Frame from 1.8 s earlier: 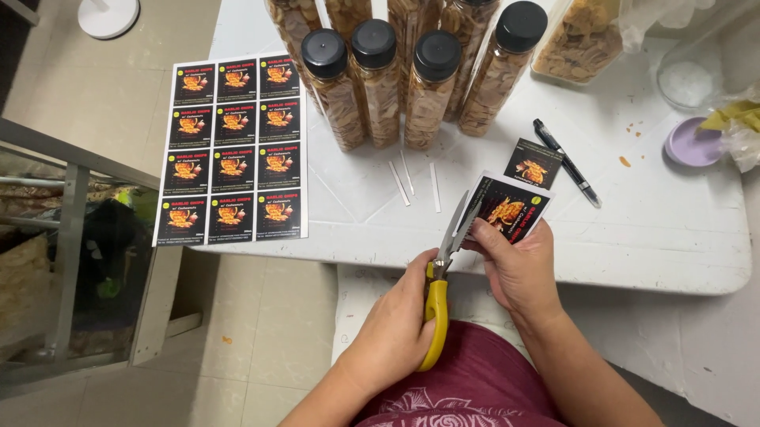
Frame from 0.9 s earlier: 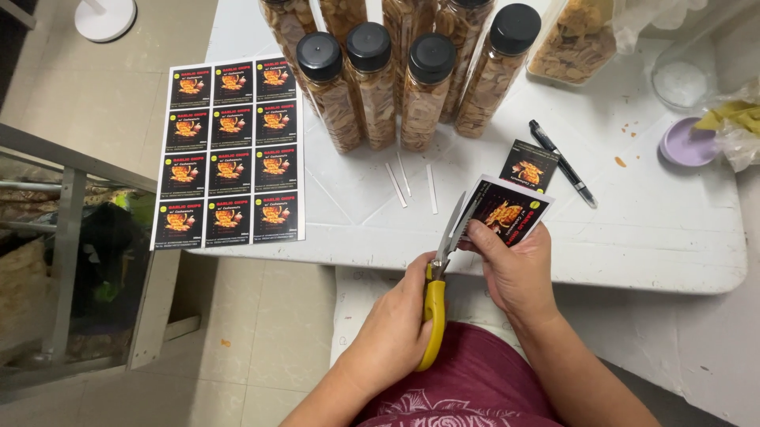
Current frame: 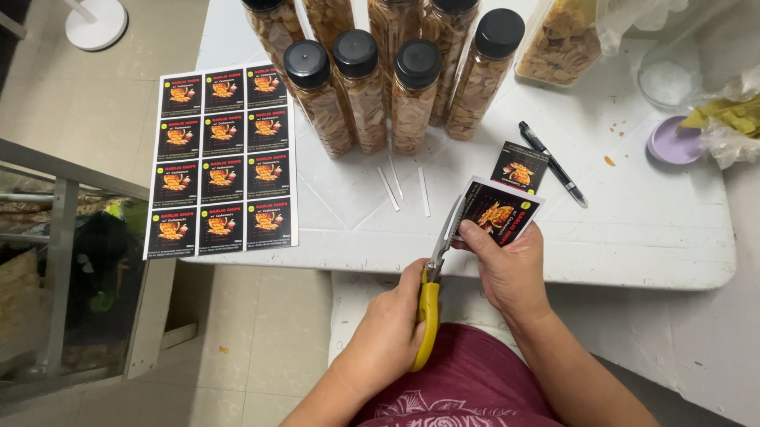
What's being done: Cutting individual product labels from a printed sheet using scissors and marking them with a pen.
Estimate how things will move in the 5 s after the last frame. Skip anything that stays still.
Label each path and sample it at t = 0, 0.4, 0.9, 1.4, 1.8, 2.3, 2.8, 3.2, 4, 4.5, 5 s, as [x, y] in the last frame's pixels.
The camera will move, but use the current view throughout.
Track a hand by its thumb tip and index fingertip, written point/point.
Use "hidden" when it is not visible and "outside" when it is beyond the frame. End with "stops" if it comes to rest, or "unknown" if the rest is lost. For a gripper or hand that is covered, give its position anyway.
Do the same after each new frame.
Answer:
yellow-handled scissors: [430, 285] [431, 285] [431, 286] [431, 276] [430, 274] [413, 269] [389, 240] [394, 238] [441, 277] [414, 268] [438, 282]
single black product label: [498, 216] [498, 215] [498, 217] [484, 228] [482, 228] [478, 222] [466, 262] [464, 228] [499, 194] stops
left hand: [429, 313]/[430, 263] [429, 313]/[430, 267] [425, 319]/[432, 262] [424, 311]/[429, 250] [423, 311]/[425, 251] [437, 292]/[442, 263] [418, 264]/[400, 221] [430, 256]/[406, 218] [453, 302]/[432, 241] [431, 286]/[449, 250] [436, 317]/[422, 244]
right hand: [464, 224]/[474, 203] [465, 223]/[475, 205] [465, 225]/[475, 208] [452, 235]/[458, 217] [447, 237]/[452, 222] [452, 230]/[461, 222] [466, 286]/[458, 239] [447, 260]/[458, 221] [472, 220]/[484, 197] [476, 218]/[495, 201] [472, 221]/[492, 195]

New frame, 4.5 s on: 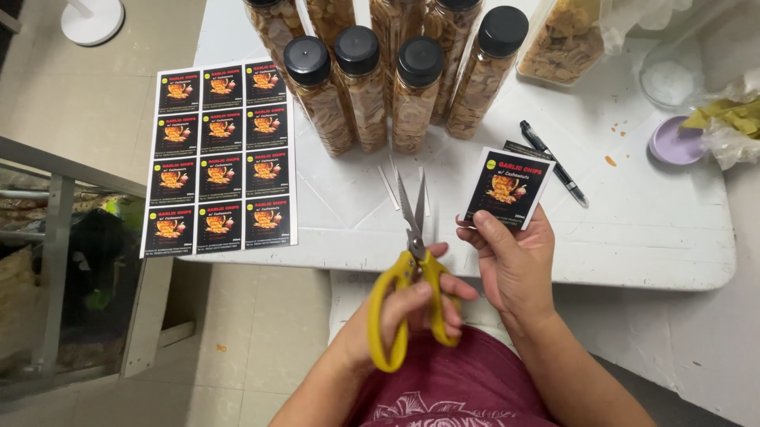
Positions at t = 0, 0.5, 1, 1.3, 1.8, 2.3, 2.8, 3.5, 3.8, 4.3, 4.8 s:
yellow-handled scissors: [414, 266] [438, 280] [437, 279] [437, 279] [437, 278] [436, 278] [436, 277] [436, 276] [431, 274] stops
single black product label: [507, 190] [503, 193] [497, 200] [496, 199] [496, 201] [495, 204] [495, 202] [489, 205] [480, 211] [480, 213] [470, 218]
left hand: [432, 284]/[450, 248] [436, 315]/[422, 242] [434, 313]/[421, 241] [434, 313]/[421, 242] [434, 313]/[422, 241] [432, 313]/[424, 243] [428, 313]/[426, 244] [428, 316]/[428, 246] [426, 312]/[422, 242] [424, 314]/[424, 245] [437, 299]/[420, 239]
right hand: [477, 216]/[496, 199] [473, 219]/[494, 193] [466, 224]/[486, 196] [466, 224]/[485, 196] [466, 226]/[485, 198] [466, 225]/[487, 199] [466, 224]/[486, 198] [462, 226]/[481, 201] [454, 234]/[469, 212] [454, 235]/[469, 213] [443, 240]/[456, 218]

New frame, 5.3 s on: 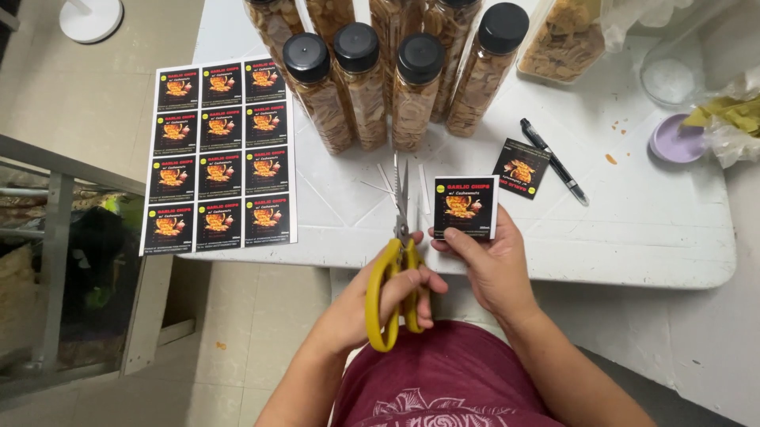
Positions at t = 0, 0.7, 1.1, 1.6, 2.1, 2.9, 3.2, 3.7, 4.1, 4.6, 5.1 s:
yellow-handled scissors: [399, 255] [372, 220] [387, 238] [435, 280] stops
single black product label: [464, 208] [443, 222] [450, 223] [497, 202] [494, 211] stops
left hand: [423, 271]/[427, 236] [407, 232]/[380, 194] [422, 246]/[388, 208] [430, 311]/[429, 248] [430, 311]/[429, 247] [429, 309]/[431, 246] [430, 309]/[431, 247] [426, 311]/[432, 251] [424, 312]/[431, 253] [424, 314]/[433, 256] [435, 307]/[435, 257]
right hand: [447, 231]/[460, 207] [459, 244]/[475, 187] [435, 251]/[448, 207] [473, 218]/[488, 194] [469, 224]/[487, 196] stops

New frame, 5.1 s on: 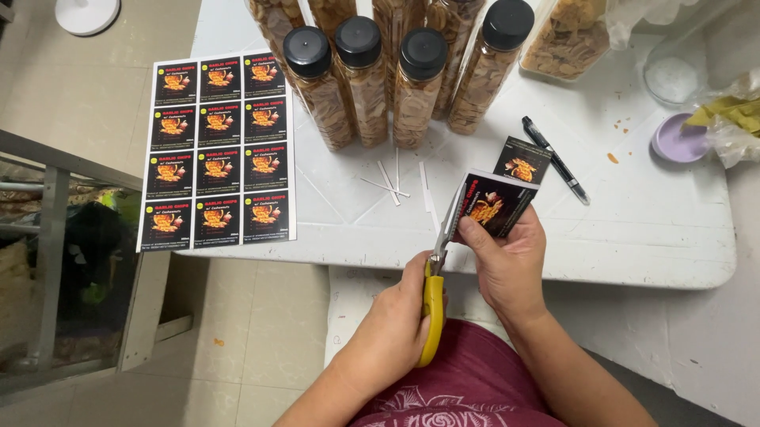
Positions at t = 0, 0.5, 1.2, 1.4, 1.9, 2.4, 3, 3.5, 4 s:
yellow-handled scissors: [435, 278] [431, 274] [400, 254] [385, 234] [397, 236] [381, 244] [437, 280] stops
single black product label: [492, 210] [481, 214] [471, 210] [464, 242] [469, 254] [451, 235] [497, 206] [493, 209] [493, 210]
left hand: [436, 306]/[436, 256] [423, 311]/[428, 251] [428, 271]/[425, 233] [418, 253]/[404, 212] [431, 257]/[403, 213] [420, 259]/[396, 229] [434, 311]/[433, 249] stops
right hand: [466, 222]/[485, 197] [457, 226]/[474, 204] [455, 230]/[474, 199] [461, 273]/[476, 197] [469, 275]/[462, 211] [451, 251]/[449, 230] [470, 227]/[498, 193] stops

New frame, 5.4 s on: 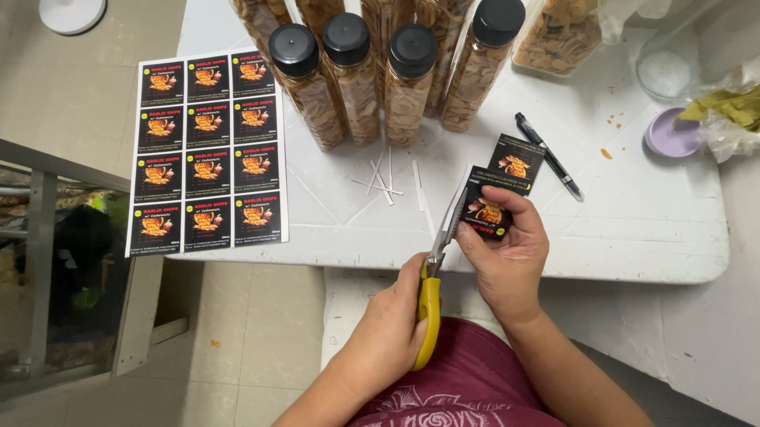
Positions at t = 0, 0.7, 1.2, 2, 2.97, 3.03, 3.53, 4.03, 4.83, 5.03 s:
yellow-handled scissors: [430, 280] [430, 278] [430, 278] [421, 267] [353, 193] stops
single black product label: [488, 206] [478, 214] [477, 215] [465, 211] [451, 164] [449, 167] [449, 167] [449, 167] hidden hidden
printed sheet of labels: [208, 151] [208, 151] [208, 151] [208, 151] [208, 151] [208, 151] [206, 152] [323, 154] [552, 159] [534, 153]
black pen: [549, 157] [549, 157] [549, 157] [549, 157] [549, 157] [549, 157] [541, 154] [672, 152] [636, 204] [621, 187]
left hand: [425, 316]/[432, 257] [438, 304]/[428, 252] [424, 316]/[426, 255] [439, 296]/[431, 256] [338, 221]/[338, 186] [302, 219]/[298, 183] [157, 225]/[130, 221] unknown
right hand: [460, 226]/[485, 196] [450, 235]/[472, 204] [451, 235]/[470, 204] [437, 231]/[455, 203] [464, 188]/[469, 142] [493, 177]/[490, 141] [561, 182]/[558, 160] [632, 167]/[625, 161] [604, 213]/[592, 206] [591, 198]/[580, 190]

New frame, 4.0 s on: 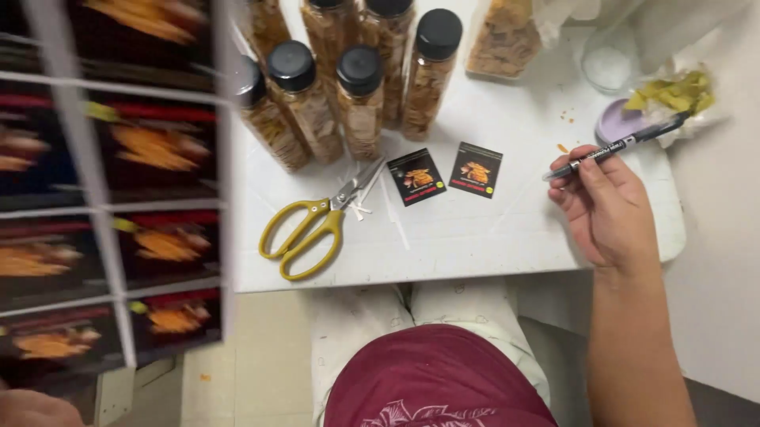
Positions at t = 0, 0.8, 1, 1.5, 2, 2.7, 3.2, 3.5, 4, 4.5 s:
printed sheet of labels: [283, 180] [512, 163] [494, 159] [490, 147] [496, 148] [488, 149] [477, 147] [463, 143] [471, 139] [471, 139]
black pen: [617, 147] [594, 198] [578, 183] [585, 181] [583, 177] [599, 157] [586, 163] [610, 192] [591, 232] [591, 224]
right hand: [583, 164]/[576, 159] [564, 210]/[553, 204] [551, 196]/[540, 190] [546, 195]/[540, 190] [561, 183]/[550, 188] [561, 156]/[551, 160] [539, 151]/[547, 154] [549, 186]/[559, 179] [540, 221]/[543, 210] [539, 206]/[541, 203]

